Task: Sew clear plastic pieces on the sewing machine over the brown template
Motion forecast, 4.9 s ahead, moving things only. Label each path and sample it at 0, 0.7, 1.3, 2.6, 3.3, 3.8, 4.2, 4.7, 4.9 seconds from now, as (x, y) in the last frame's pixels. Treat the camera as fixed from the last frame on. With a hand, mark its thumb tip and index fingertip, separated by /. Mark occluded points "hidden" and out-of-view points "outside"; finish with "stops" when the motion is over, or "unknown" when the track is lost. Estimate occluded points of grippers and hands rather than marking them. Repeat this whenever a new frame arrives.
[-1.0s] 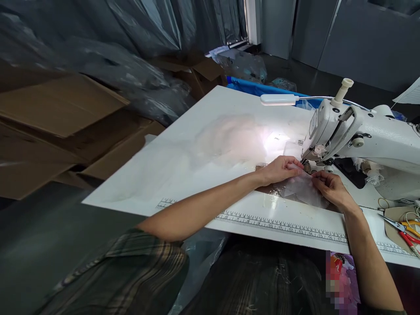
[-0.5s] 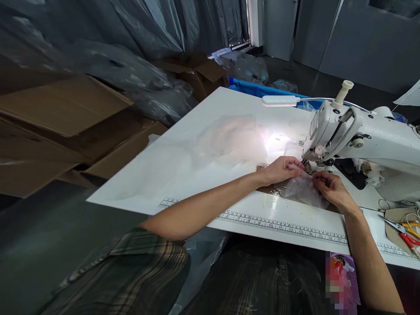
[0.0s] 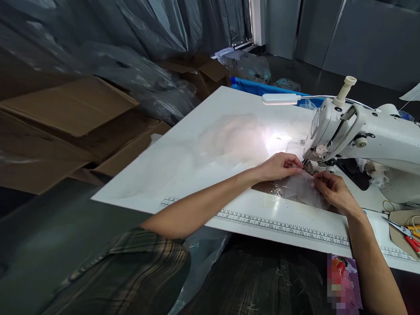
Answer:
sheer translucent piece: (300, 186) (293, 196) (294, 202) (289, 184) (292, 180) (293, 178) (293, 180) stops
left hand: (302, 170)/(301, 170) (294, 181)/(310, 167) (288, 188)/(297, 180) (290, 171)/(291, 172) (292, 180)/(291, 175) (291, 192)/(286, 192) (291, 194)/(288, 193) stops
right hand: (311, 180)/(310, 180) (304, 188)/(298, 182) (305, 189)/(294, 185) (299, 185)/(302, 198) (301, 186)/(290, 179) (309, 180)/(298, 176) (303, 184)/(295, 178) (307, 187)/(297, 183) (308, 188)/(297, 183)

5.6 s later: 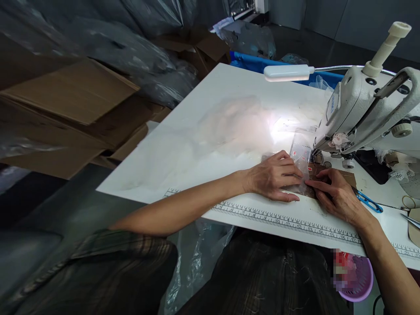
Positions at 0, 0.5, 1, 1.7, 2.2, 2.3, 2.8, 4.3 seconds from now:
sheer translucent piece: (303, 173) (303, 174) (302, 175) (303, 168) (304, 167) (305, 167) (307, 159) (306, 160)
left hand: (299, 196)/(299, 184) (300, 182)/(297, 174) (300, 178)/(296, 172) (305, 165)/(306, 159) (306, 164)/(311, 157) (306, 164)/(311, 158) (308, 168)/(305, 167) (307, 160)/(306, 164)
right hand: (317, 188)/(304, 183) (316, 188)/(303, 183) (316, 188)/(303, 183) (316, 180)/(305, 172) stops

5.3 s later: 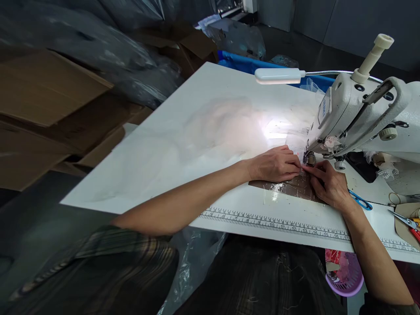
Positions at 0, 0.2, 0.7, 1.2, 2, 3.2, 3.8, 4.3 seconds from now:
sheer translucent piece: (299, 158) (299, 154) (299, 149) (297, 145) (296, 143) (285, 164) (289, 152) (275, 143)
blue thread snips: (359, 200) (359, 200) (359, 200) (359, 200) hidden (354, 197) (311, 184) (290, 162)
left hand: (299, 172)/(297, 175) (298, 175)/(296, 176) (296, 177)/(296, 173) (296, 177)/(297, 168) (298, 177)/(299, 160) (287, 130)/(282, 136) (279, 114)/(270, 121) (268, 108)/(264, 115)
right hand: (313, 174)/(302, 166) (312, 176)/(302, 168) (310, 175)/(302, 165) (308, 174)/(303, 165) (321, 167)/(320, 168) (354, 200)/(351, 190) (307, 186)/(306, 191) (289, 143)/(280, 152)

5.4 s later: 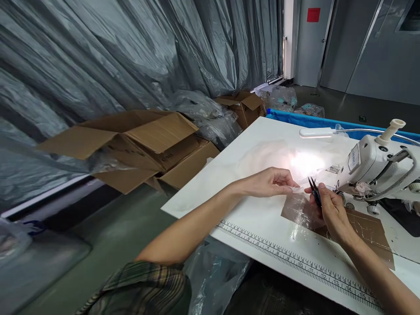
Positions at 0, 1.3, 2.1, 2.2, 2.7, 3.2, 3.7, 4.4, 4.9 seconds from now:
sheer translucent piece: (303, 194) (296, 198) (322, 244) (314, 248) (315, 248) (313, 250) (312, 249) (314, 248) (310, 237)
blue thread snips: (316, 195) (314, 224) outside outside (356, 230) (340, 225) (351, 230) (389, 222) (389, 222)
left hand: (294, 193)/(290, 192) (305, 168)/(302, 169) (314, 167)/(310, 167) (320, 176)/(316, 178) (331, 244)/(329, 236) (327, 256)/(329, 235) (327, 250)/(327, 235) (322, 210)/(332, 200) (317, 187)/(322, 181)
right hand: (318, 182)/(304, 194) (298, 218)/(297, 209) outside outside (355, 223)/(352, 242) (334, 218)/(347, 240) (349, 223)/(351, 241) (355, 220)/(347, 217) (324, 195)/(319, 190)

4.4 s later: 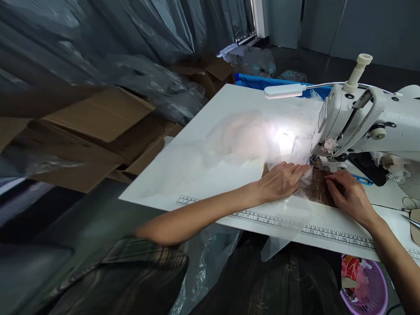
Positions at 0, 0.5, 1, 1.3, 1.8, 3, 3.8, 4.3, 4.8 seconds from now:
sheer translucent piece: (289, 210) (286, 202) (285, 202) stops
left hand: (298, 177)/(308, 167) (293, 156)/(298, 149) (299, 160)/(297, 147) (300, 159)/(297, 150) (299, 166)/(299, 152) (300, 167)/(300, 153) (299, 169)/(301, 152) (303, 167)/(302, 153) (305, 170)/(306, 156)
right hand: (328, 181)/(322, 180) (300, 163)/(296, 159) (300, 160)/(298, 168) (301, 161)/(303, 171) (300, 167)/(298, 163) (297, 154)/(301, 165) (292, 165)/(299, 171) (299, 157)/(304, 165) (303, 160)/(307, 168)

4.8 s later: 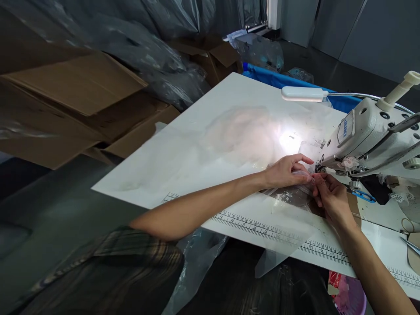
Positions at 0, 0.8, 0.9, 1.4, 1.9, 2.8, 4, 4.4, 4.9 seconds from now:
sheer translucent piece: (289, 219) (290, 221) (290, 221) (289, 220) (289, 220) (290, 219) (288, 217) (287, 217) (285, 211)
blue thread snips: (362, 195) (362, 195) (362, 195) (362, 195) (362, 195) (352, 191) (313, 178) (315, 179) (350, 190)
left hand: (312, 181)/(313, 165) (312, 185)/(316, 166) (312, 185)/(316, 166) (309, 184)/(315, 163) (314, 186)/(313, 162) (312, 182)/(312, 159) (309, 178)/(310, 158) (311, 179)/(310, 158) (304, 159)/(298, 146)
right hand: (314, 172)/(313, 178) (313, 185)/(311, 187) (313, 185)/(312, 186) (310, 184)/(308, 181) (312, 177)/(312, 181) (347, 192)/(344, 189) (315, 178)/(312, 192) (320, 179)/(315, 191) (305, 170)/(302, 159)

